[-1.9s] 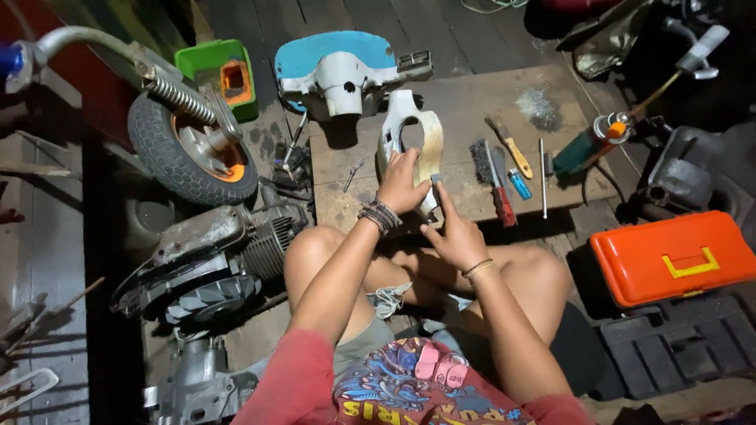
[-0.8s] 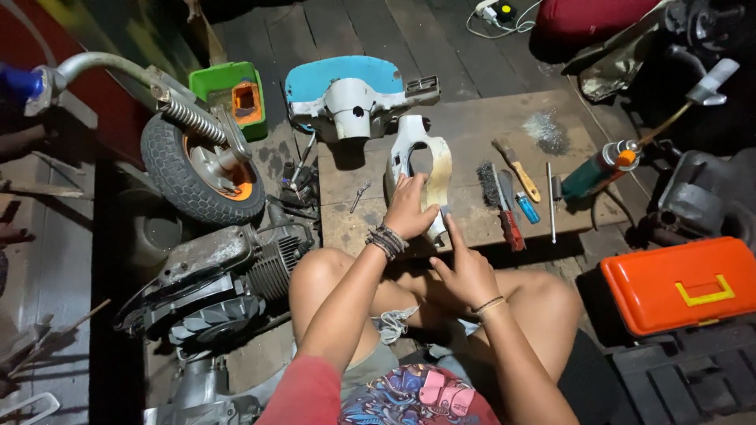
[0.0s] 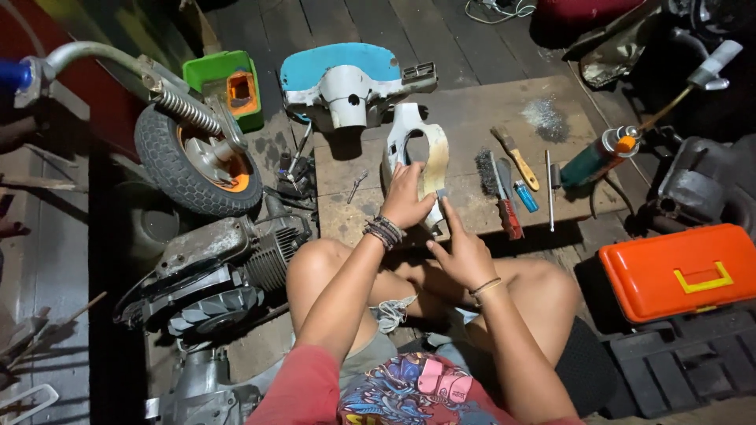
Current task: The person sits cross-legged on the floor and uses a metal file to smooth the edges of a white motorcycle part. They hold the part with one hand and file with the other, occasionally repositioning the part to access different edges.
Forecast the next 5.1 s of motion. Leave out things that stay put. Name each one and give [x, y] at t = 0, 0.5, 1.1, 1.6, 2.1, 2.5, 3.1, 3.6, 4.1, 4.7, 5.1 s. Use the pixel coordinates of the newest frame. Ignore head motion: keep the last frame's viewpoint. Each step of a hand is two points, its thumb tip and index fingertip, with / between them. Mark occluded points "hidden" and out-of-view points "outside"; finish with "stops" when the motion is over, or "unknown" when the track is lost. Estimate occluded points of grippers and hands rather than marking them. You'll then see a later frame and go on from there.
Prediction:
right hand: [432, 242]/[448, 199] [435, 249]/[449, 205] [434, 250]/[448, 205] [436, 249]/[450, 201] [437, 244]/[450, 198] [435, 251]/[450, 205] [436, 245]/[449, 199] [433, 247]/[447, 201] [435, 251]/[450, 206] stops

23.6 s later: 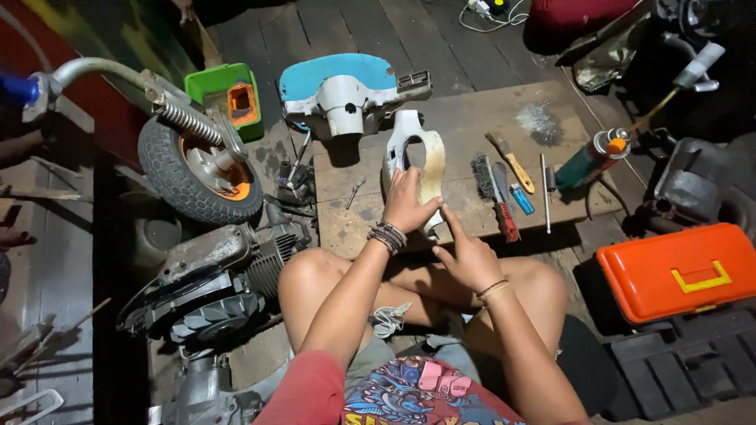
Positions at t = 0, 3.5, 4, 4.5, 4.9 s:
flat metal file: [446, 210] [453, 246] [450, 234] [449, 236] [456, 237]

